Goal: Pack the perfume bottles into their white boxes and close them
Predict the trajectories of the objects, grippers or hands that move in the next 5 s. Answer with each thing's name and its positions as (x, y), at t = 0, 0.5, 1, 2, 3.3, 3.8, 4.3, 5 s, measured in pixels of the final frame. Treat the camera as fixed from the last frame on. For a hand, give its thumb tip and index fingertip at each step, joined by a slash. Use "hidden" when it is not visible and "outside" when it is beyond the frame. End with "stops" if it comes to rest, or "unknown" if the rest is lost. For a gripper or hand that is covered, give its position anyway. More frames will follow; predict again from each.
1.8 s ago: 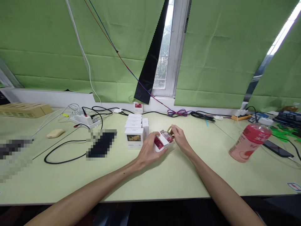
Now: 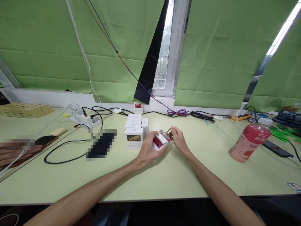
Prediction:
right hand: (171, 125)/(170, 134) (170, 126)/(170, 135) (170, 126)/(169, 135) (169, 127)/(168, 135) (167, 127)/(168, 136) (165, 130)/(168, 137) (163, 132)/(164, 139) (162, 134)/(160, 139)

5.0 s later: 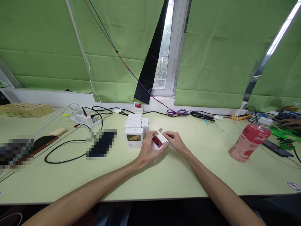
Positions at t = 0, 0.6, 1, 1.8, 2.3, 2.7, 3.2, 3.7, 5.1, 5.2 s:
glass perfume bottle with gold cap: hidden hidden hidden hidden (165, 137) (166, 135) (164, 132) (162, 131) hidden hidden
white perfume box with red picture: (160, 142) (159, 142) (160, 142) (162, 142) (162, 141) (162, 140) (161, 137) stops
left hand: (166, 145)/(159, 136) (166, 145)/(159, 136) (166, 145)/(159, 136) (167, 147)/(158, 135) (167, 146)/(159, 134) (166, 142)/(160, 132) (161, 138)/(159, 129) (157, 136)/(160, 130) (156, 134)/(155, 132) (156, 134)/(155, 133)
right hand: (162, 134)/(160, 138) (162, 136)/(158, 139) (162, 136)/(159, 138) (166, 129)/(164, 129) (168, 134)/(166, 129) (170, 131)/(168, 127) (169, 129)/(169, 125) (167, 130)/(167, 123) (169, 127)/(169, 127) (169, 127)/(169, 128)

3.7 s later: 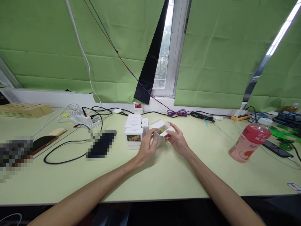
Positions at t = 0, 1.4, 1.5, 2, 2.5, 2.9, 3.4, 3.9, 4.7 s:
left hand: (157, 136)/(160, 130) (156, 134)/(155, 132) (156, 134)/(155, 133) (157, 134)/(157, 135) (157, 139)/(160, 138) (158, 138)/(159, 135) (159, 139)/(161, 133) (158, 137)/(161, 131) (158, 137)/(160, 130)
right hand: (167, 131)/(167, 123) (169, 127)/(169, 128) (169, 127)/(169, 128) (169, 127)/(168, 127) (172, 129)/(170, 133) (171, 128)/(168, 134) (170, 127)/(168, 134) (170, 127)/(167, 133) (168, 129)/(167, 129)

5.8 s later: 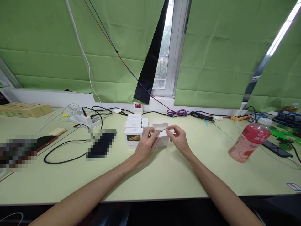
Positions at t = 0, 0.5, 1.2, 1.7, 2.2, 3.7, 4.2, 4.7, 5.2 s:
right hand: (166, 130)/(167, 131) (166, 129)/(166, 130) (168, 129)/(166, 129) (167, 132)/(166, 131) (166, 133)/(165, 130) (162, 134)/(159, 129) (161, 133)/(159, 129) (164, 132)/(162, 127) (166, 130)/(165, 125)

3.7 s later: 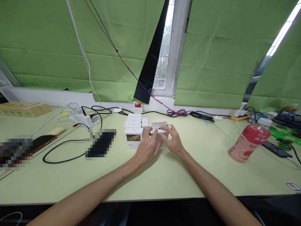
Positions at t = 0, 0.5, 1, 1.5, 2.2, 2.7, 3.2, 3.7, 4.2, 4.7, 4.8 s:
left hand: (159, 140)/(159, 130) (159, 141)/(160, 130) (159, 141)/(159, 130) (160, 140)/(161, 131) (159, 142)/(163, 130) (159, 143)/(164, 131) stops
right hand: (161, 134)/(159, 129) (161, 133)/(159, 129) (163, 132)/(162, 127) (166, 130)/(165, 125) (172, 125)/(168, 127) (169, 126)/(168, 129) (167, 127)/(168, 130) stops

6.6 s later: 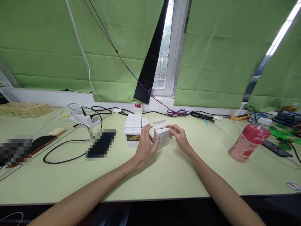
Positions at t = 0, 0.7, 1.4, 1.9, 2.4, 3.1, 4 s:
left hand: (158, 137)/(153, 126) (160, 138)/(157, 130) (160, 138)/(158, 130) (160, 139)/(159, 129) (161, 139)/(161, 130) (161, 139)/(162, 130) (160, 139)/(163, 131)
right hand: (169, 128)/(165, 128) (170, 129)/(164, 128) (165, 132)/(162, 129) (162, 133)/(162, 131) stops

